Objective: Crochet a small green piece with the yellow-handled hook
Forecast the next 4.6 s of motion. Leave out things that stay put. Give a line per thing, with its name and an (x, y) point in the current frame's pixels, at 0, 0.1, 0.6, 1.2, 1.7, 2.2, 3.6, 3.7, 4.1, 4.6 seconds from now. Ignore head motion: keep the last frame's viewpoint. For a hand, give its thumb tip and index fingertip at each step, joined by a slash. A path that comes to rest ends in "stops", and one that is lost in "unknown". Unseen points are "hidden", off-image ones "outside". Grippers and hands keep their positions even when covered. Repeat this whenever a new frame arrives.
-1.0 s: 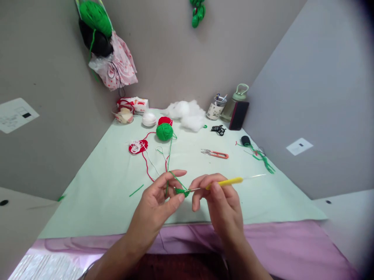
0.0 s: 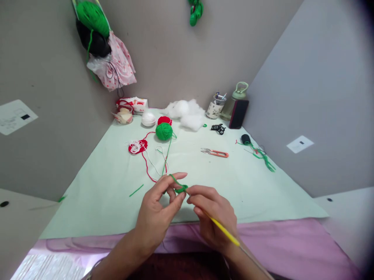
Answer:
yellow-handled crochet hook: (223, 230) (223, 236) (234, 208) (224, 210) (227, 184) (213, 234) (223, 183) (225, 182) (204, 231) (221, 211)
small green crochet piece: (181, 190) (181, 190) (183, 190) (187, 193) (188, 193) (184, 191) (189, 193) (188, 194) (190, 192) (186, 190)
left hand: (185, 190)/(185, 177) (185, 190)/(185, 177) (187, 186)/(187, 173) (190, 185)/(191, 175) (190, 189)/(190, 176) (191, 192)/(187, 176) (191, 190)/(190, 176) (190, 191)/(190, 176) (192, 191)/(189, 173) (195, 190)/(191, 172)
right hand: (197, 207)/(185, 202) (197, 208)/(185, 202) (205, 196)/(195, 193) (201, 194)/(193, 189) (211, 182)/(202, 185) (194, 204)/(183, 198) (213, 181)/(202, 186) (214, 182)/(203, 188) (197, 203)/(185, 197) (197, 195)/(189, 191)

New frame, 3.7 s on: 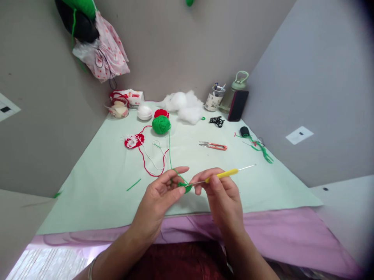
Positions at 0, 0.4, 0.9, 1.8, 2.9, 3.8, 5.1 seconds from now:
yellow-handled crochet hook: (223, 174) (202, 224) (219, 203) (225, 176) (229, 185) (218, 178) (198, 222)
right hand: (211, 174)/(200, 181) (194, 196)/(182, 190) (195, 188)/(185, 184) (212, 176)/(201, 181) (208, 182)/(198, 184) (203, 176)/(194, 177) (189, 196)/(180, 190)

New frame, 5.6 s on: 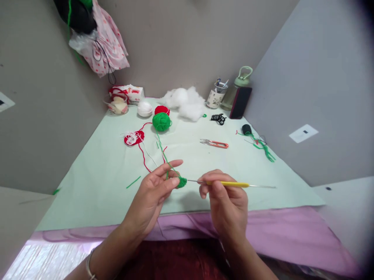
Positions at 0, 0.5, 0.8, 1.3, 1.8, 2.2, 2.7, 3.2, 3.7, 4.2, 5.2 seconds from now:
yellow-handled crochet hook: (233, 184) (228, 199) (223, 174) (218, 210) (230, 181) (220, 173) (231, 184) (224, 215) (201, 222) (222, 186) (235, 191)
small green crochet piece: (181, 182) (187, 187) (187, 194) (188, 190) (183, 184) (186, 186) (181, 186) (183, 186) (181, 183) (185, 186) (181, 184)
left hand: (184, 176)/(182, 161) (193, 185)/(188, 161) (194, 192)/(194, 169) (188, 178)/(187, 165) (187, 178)/(186, 163) (189, 183)/(187, 166) (184, 184)/(184, 167) (186, 180)/(187, 165) (188, 181)/(186, 164) (193, 184)/(191, 169) (184, 184)/(187, 171)
right hand: (213, 178)/(204, 180) (203, 189)/(195, 186) (215, 173)/(207, 181) (198, 188)/(189, 184) (206, 180)/(199, 180) (210, 170)/(200, 176) (209, 182)/(197, 182) (199, 194)/(189, 187) (191, 194)/(182, 188) (200, 182)/(193, 182) (212, 186)/(200, 184)

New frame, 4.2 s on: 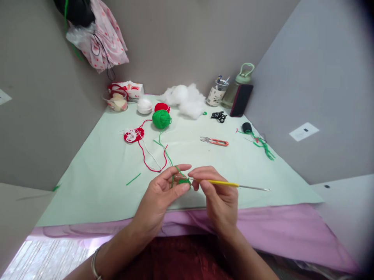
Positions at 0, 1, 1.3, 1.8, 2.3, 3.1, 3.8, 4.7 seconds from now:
yellow-handled crochet hook: (222, 184) (235, 188) (231, 194) (233, 199) (208, 215) (228, 177) (221, 187) (223, 174)
left hand: (193, 181)/(191, 167) (184, 181)/(187, 168) (183, 181)/(187, 169) (188, 178)/(187, 162) (189, 177)/(189, 164) (185, 181)/(186, 168) (191, 181)/(188, 164) (186, 182)/(186, 166)
right hand: (200, 179)/(193, 179) (212, 183)/(200, 181) (205, 188)/(193, 187) (205, 187)/(196, 181) (194, 191)/(187, 182) (210, 177)/(198, 178) (199, 182)/(191, 179) (210, 173)/(199, 176)

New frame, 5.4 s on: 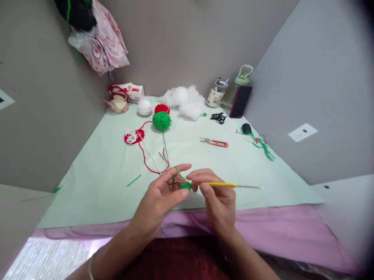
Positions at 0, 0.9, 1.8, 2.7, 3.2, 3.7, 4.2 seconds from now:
yellow-handled crochet hook: (220, 184) (226, 176) (226, 175) (226, 185) (225, 177) (225, 174) (229, 193)
small green crochet piece: (185, 187) (182, 191) (183, 184) (185, 182) (182, 183) (182, 184) (179, 182)
left hand: (190, 185)/(188, 164) (184, 185)/(193, 167) (186, 182)/(186, 166) (191, 182)/(189, 165) (186, 179)/(185, 163) (182, 182)/(185, 166) (183, 178)/(185, 165)
right hand: (202, 181)/(194, 182) (213, 174)/(205, 178) (212, 174)/(200, 178) (203, 180)/(194, 178) (206, 176)/(199, 177) (212, 173)/(200, 177) (203, 185)/(193, 180)

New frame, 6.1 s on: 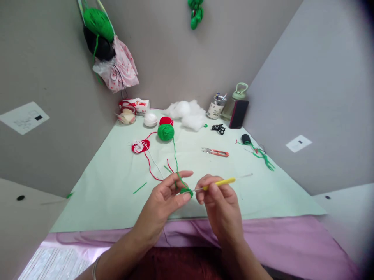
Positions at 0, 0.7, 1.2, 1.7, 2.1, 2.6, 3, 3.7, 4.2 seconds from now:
yellow-handled crochet hook: (220, 184) (117, 211) (157, 197) (212, 196) (216, 191) (220, 182) (225, 185) (228, 192) (228, 189)
small green crochet piece: (186, 193) (86, 214) (132, 201) (185, 195) (187, 196) (185, 195) (183, 194) (181, 193) (180, 193)
left hand: (194, 191)/(192, 174) (84, 187)/(82, 194) (135, 185)/(131, 188) (188, 185)/(186, 187) (190, 195)/(191, 179) (187, 193)/(187, 180) (185, 192)/(187, 179) (184, 189)/(183, 173) (182, 189)/(182, 174)
right hand: (210, 183)/(202, 187) (205, 179)/(203, 183) (247, 167)/(248, 173) (190, 191)/(186, 186) (198, 189)/(191, 188) (210, 179)/(200, 187) (210, 184)/(199, 190) (207, 188)/(197, 191) (211, 187)/(202, 191)

